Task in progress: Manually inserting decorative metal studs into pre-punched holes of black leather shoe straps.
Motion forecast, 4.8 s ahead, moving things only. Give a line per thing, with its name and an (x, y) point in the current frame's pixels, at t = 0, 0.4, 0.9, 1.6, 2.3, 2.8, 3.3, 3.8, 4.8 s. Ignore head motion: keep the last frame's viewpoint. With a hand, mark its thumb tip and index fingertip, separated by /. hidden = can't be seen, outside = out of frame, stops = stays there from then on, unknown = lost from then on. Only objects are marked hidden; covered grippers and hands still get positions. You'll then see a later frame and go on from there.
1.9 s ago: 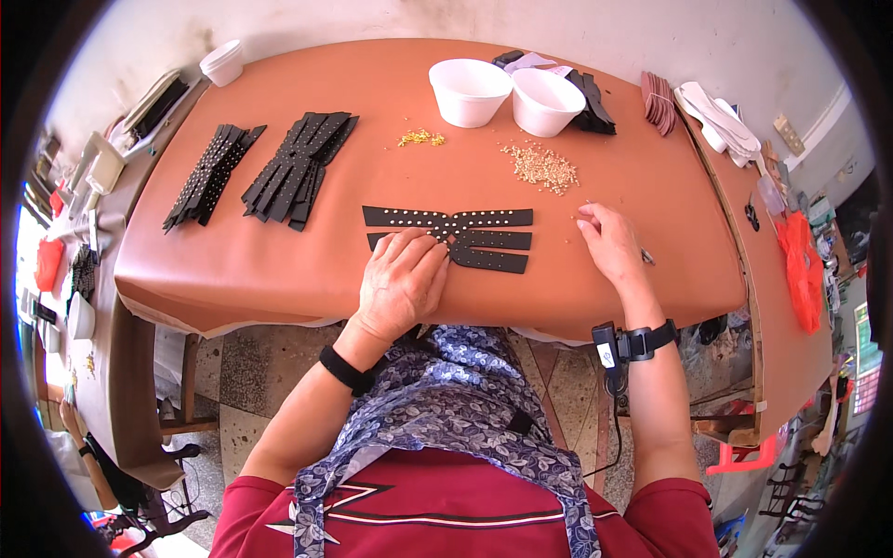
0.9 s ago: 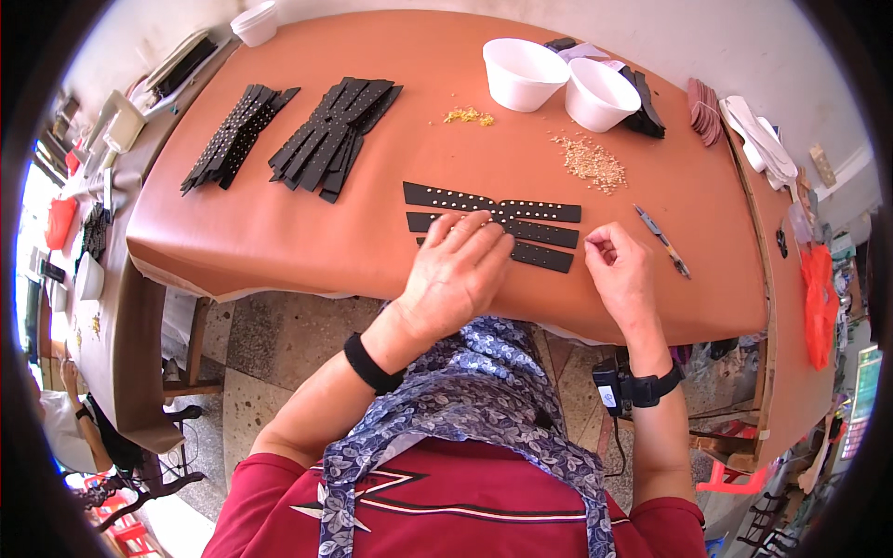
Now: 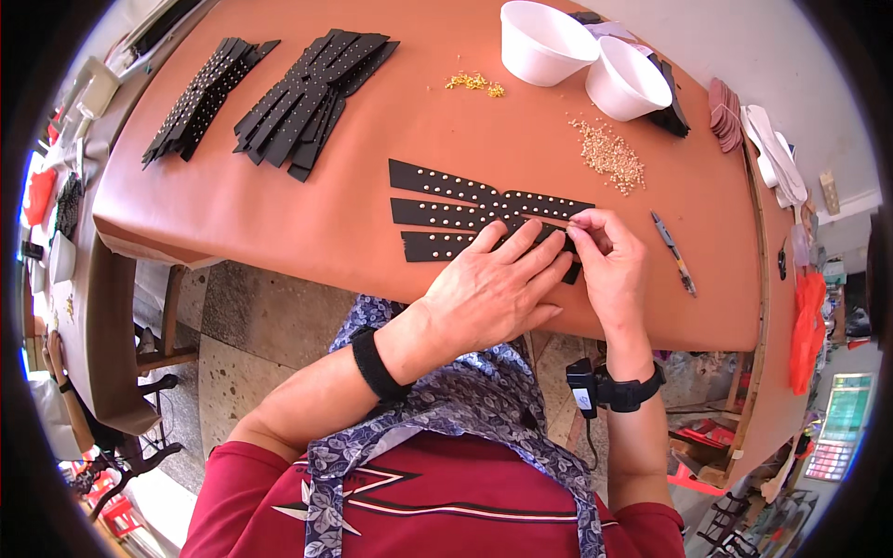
right hand: (571, 232)/(573, 220) (575, 233)/(577, 222) (576, 234)/(579, 225) (577, 235)/(578, 224) (578, 233)/(580, 224) (591, 236)/(589, 227) (585, 242)/(587, 234) (582, 237)/(586, 232) (579, 240)/(577, 231)

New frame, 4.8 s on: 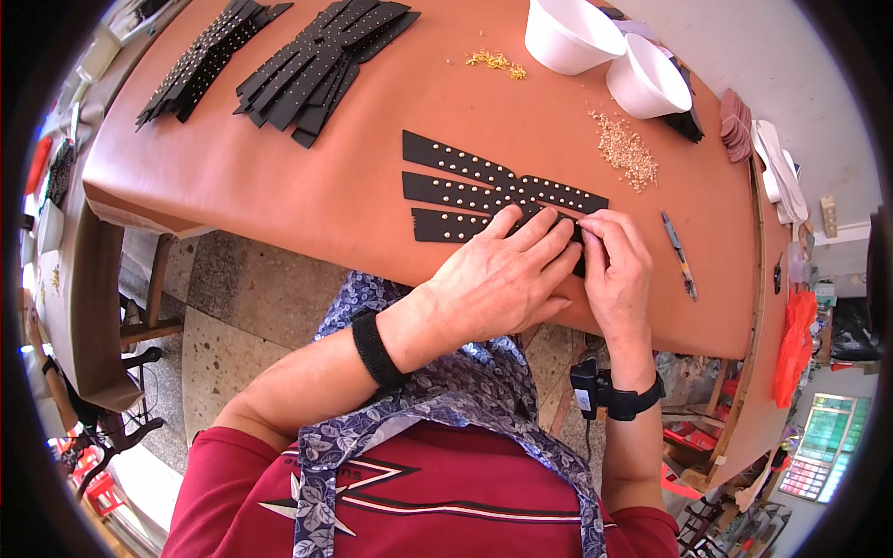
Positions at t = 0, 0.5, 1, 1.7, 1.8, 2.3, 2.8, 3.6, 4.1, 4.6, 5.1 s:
right hand: (587, 233)/(587, 223) (583, 229)/(585, 220) (586, 228)/(592, 222) (586, 230)/(592, 225) (586, 230)/(591, 225) (586, 231)/(589, 224) (593, 238)/(592, 223) (593, 253)/(585, 224) stops

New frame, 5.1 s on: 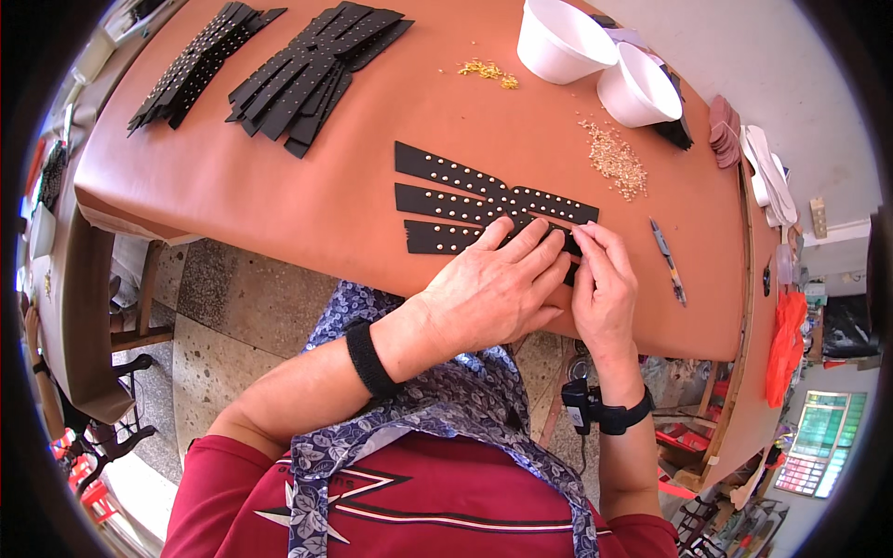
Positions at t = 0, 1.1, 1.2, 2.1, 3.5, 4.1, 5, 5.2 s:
left hand: (550, 311)/(561, 258) (548, 310)/(563, 256) (548, 310)/(563, 255) (550, 310)/(564, 257) (553, 312)/(567, 255) (548, 306)/(563, 254) (538, 306)/(570, 240) (540, 303)/(569, 236)
right hand: (585, 261)/(577, 228) (589, 253)/(577, 228) (589, 253)/(578, 228) (584, 260)/(575, 230) (582, 259)/(575, 232) (586, 252)/(578, 225) (621, 262)/(623, 253) (619, 256)/(622, 256)

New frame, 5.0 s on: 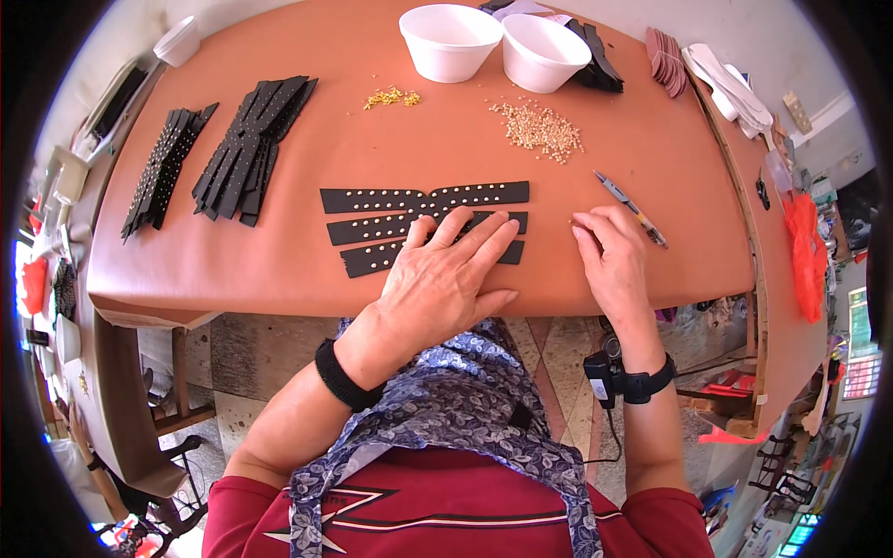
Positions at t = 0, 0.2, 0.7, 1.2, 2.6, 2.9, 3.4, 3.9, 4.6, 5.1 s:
small gold metal stud: hidden hidden hidden hidden hidden hidden hidden (550, 158) (535, 173) (507, 204)
left hand: (504, 296)/(511, 223) (506, 293)/(510, 219) (500, 289)/(501, 229) (469, 290)/(467, 235) (481, 278)/(469, 225) (473, 279)/(460, 227) (474, 284)/(462, 230) (474, 287)/(465, 232) (471, 280)/(461, 226) (480, 283)/(467, 230)
right hand: (580, 228)/(581, 217) (577, 222)/(581, 221) (576, 216)/(583, 216) (590, 218)/(595, 216) (593, 216)/(595, 211) (566, 205)/(568, 200) (560, 178)/(561, 175) (557, 158)/(556, 154) (536, 177)/(537, 183) (512, 211)/(516, 203)

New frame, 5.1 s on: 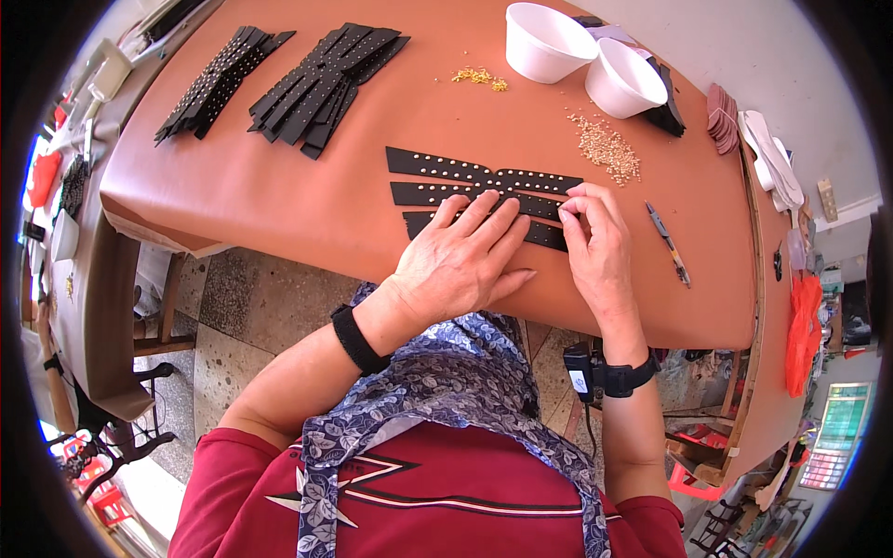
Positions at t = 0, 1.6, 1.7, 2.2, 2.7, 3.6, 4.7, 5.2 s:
left hand: (519, 274)/(522, 220) (524, 281)/(523, 226) (523, 282)/(523, 227) (525, 282)/(525, 228) (530, 274)/(530, 219) (491, 25)/(515, 25) (638, 307)/(627, 304) (620, 332)/(617, 327)
right hand: (564, 215)/(570, 209) (572, 216)/(563, 200) (574, 219)/(562, 199) (569, 228)/(557, 202) (575, 220)/(558, 194) (379, 359)/(369, 272) (677, 117)/(647, 106) (578, 139)/(569, 117)

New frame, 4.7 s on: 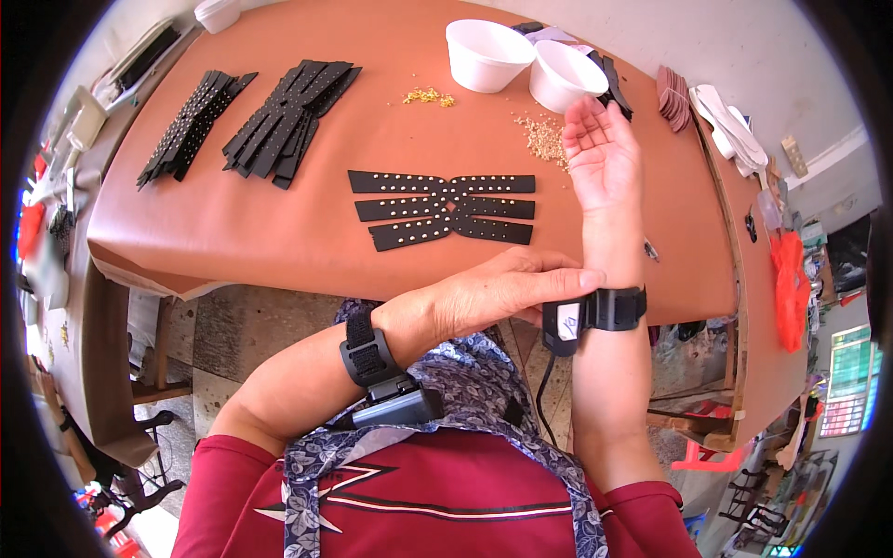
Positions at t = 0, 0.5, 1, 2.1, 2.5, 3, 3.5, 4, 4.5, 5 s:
left hand: (594, 279)/(590, 283) (585, 308)/(585, 307) (438, 74)/(475, 99) outside outside (340, 5)/outside (334, 0)/outside (200, 6)/outside (190, 21)/outside (240, 33)/(277, 4)
right hand: (612, 101)/(583, 96) (521, 139)/(510, 120) (497, 195)/(476, 194) (356, 283)/(335, 279) (356, 317)/(344, 305) (361, 310)/(333, 273) (352, 340)/(319, 311) (337, 348)/(316, 302) (346, 343)/(334, 324) (337, 327)/(327, 322)

